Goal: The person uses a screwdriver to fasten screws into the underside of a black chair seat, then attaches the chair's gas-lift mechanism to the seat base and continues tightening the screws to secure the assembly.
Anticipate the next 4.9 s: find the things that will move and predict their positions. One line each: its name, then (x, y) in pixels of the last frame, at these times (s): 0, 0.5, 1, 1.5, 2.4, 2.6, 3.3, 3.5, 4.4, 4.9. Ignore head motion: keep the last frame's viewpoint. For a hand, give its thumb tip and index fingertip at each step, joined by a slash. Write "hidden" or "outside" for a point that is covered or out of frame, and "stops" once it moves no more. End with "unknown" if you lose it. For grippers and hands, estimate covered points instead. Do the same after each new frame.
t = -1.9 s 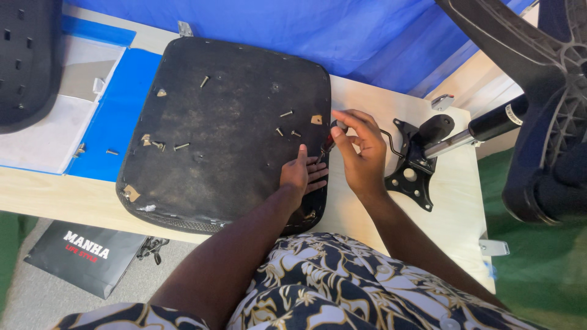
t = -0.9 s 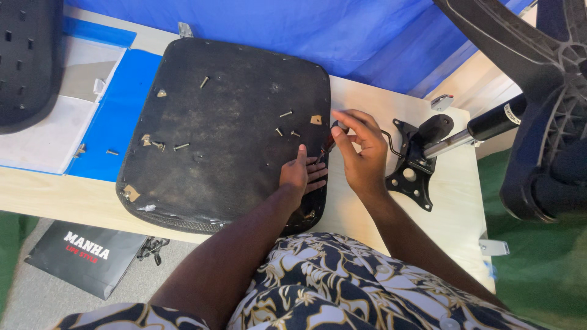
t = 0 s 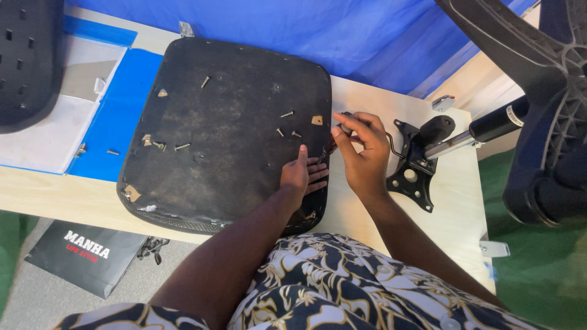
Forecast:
red and black screwdriver: (333, 140) (331, 141) (331, 142) (331, 141) (331, 141) (331, 141) (335, 142) (337, 145) (340, 152) (339, 154)
left hand: (302, 146)/(316, 160) (302, 146)/(316, 160) (302, 146)/(316, 160) (302, 146)/(317, 159) (301, 145)/(317, 159) (302, 145)/(317, 159) (301, 146)/(316, 159) (302, 146)/(317, 159) (313, 166)/(314, 161) (316, 166)/(314, 163)
right hand: (337, 131)/(336, 115) (333, 132)/(333, 117) (333, 132)/(333, 117) (335, 132)/(335, 115) (334, 131)/(335, 113) (336, 130)/(335, 112) (336, 130)/(342, 112) (337, 142)/(340, 131) (344, 160)/(358, 149) (342, 160)/(360, 152)

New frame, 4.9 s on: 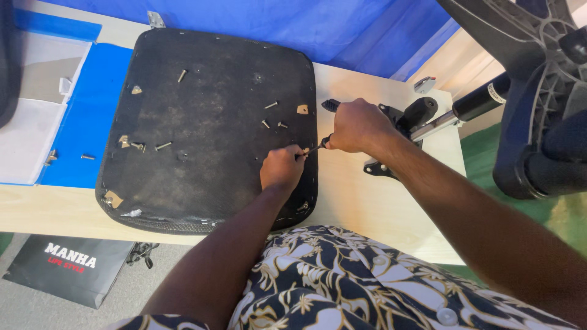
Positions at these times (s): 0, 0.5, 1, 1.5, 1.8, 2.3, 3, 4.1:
red and black screwdriver: (327, 142) (338, 139) (340, 142) (341, 137) (348, 126) (347, 123) (350, 101) (332, 86)
short metal screw: (283, 125) (283, 125) (289, 115) (295, 105) hidden hidden hidden hidden
left hand: (304, 156)/(302, 153) (303, 155)/(302, 154) (288, 127)/(280, 125) (297, 104)/(297, 97) (296, 107)/(295, 100) (297, 110)/(298, 102) stops
right hand: (330, 148)/(348, 138) (338, 145)/(355, 142) (344, 150)/(354, 156) (345, 145)/(351, 150) (351, 136)/(355, 139) (351, 132)/(354, 135) (356, 98)/(375, 84) (335, 81)/(349, 61)

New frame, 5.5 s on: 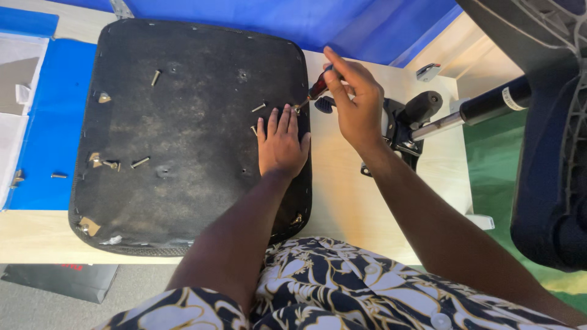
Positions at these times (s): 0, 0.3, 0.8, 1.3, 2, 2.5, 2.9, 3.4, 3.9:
right hand: (330, 77)/(329, 54) (332, 72)/(327, 47) (325, 77)/(321, 57) (321, 73)/(319, 55) (325, 70)/(322, 46) (318, 79)/(318, 59) (316, 74)/(314, 57) stops

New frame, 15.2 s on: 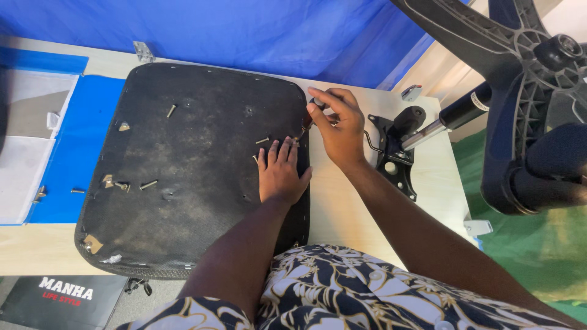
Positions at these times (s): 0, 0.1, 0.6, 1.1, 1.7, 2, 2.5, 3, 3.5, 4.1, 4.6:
right hand: (311, 107)/(312, 90) (315, 106)/(315, 86) (320, 103)/(313, 83) (318, 102)/(312, 85) (311, 107)/(313, 88) (318, 100)/(313, 82) (313, 102)/(309, 82) (312, 103)/(315, 81) (308, 103)/(316, 87) (320, 132)/(322, 125) (315, 132)/(324, 121)

